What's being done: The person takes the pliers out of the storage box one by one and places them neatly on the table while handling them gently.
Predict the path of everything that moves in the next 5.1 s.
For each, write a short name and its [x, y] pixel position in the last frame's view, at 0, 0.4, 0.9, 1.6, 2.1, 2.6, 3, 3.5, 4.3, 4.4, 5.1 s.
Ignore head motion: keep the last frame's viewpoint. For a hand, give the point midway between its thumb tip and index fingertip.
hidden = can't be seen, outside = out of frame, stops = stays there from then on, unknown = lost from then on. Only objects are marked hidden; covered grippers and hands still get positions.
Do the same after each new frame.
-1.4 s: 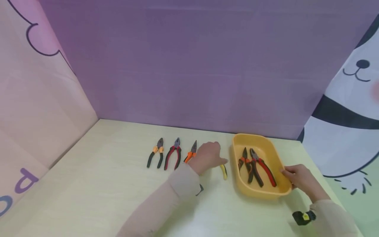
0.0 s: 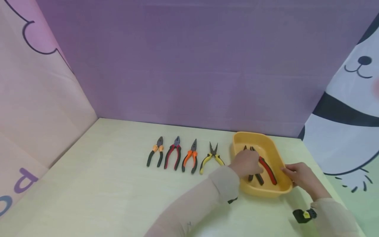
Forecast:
black and orange striped long-nose pliers: [246, 159] [245, 159] [245, 159] [246, 159] [245, 159] [247, 160] [250, 158] [251, 157] [258, 154] [256, 155] [242, 154]
left hand: [260, 170] [260, 171] [257, 171] [254, 169] [254, 170] [256, 171] [259, 170] [262, 168] [263, 168] [261, 169] [243, 170]

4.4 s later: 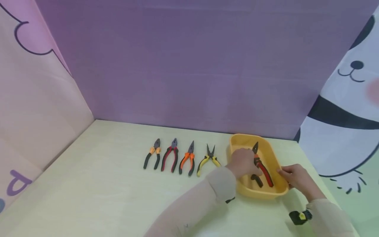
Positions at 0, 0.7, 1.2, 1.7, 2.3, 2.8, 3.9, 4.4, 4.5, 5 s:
black and orange striped long-nose pliers: [252, 156] [239, 156] [219, 157] [203, 156] [185, 152] [173, 151] [153, 146] [145, 146] [144, 146] [142, 148]
left hand: [258, 171] [239, 171] [219, 172] [201, 171] [183, 166] [171, 165] [152, 158] [145, 158] stops

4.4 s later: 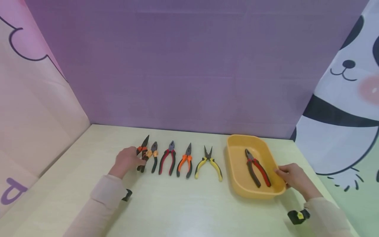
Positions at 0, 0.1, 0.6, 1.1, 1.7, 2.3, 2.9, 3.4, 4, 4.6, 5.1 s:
left hand: [142, 162] [141, 161] [139, 162] [138, 162] [137, 162] [144, 154] [170, 145] [194, 146] [221, 155] [246, 166] [258, 174]

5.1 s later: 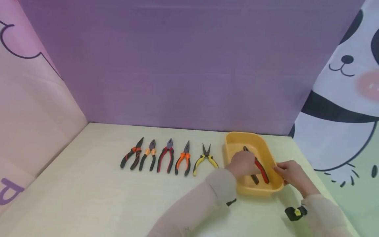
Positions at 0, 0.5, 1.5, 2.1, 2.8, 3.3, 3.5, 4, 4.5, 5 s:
red and black combination pliers: [251, 159] [251, 158] [251, 159] [252, 160] [248, 162] [249, 162] [251, 161] [255, 155] [243, 151] [208, 142]
left hand: [257, 171] [260, 172] [263, 175] [258, 176] [248, 174] [249, 174] [251, 175] [255, 172] [238, 170] [205, 159]

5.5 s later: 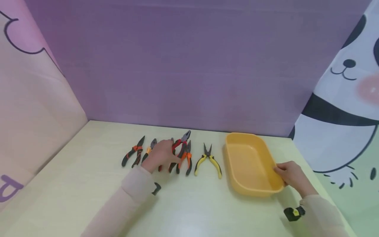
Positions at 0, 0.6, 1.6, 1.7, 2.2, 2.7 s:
red and black combination pliers: [182, 142] [150, 142] [123, 141] [122, 142] stops
left hand: [178, 158] [146, 157] [120, 156] stops

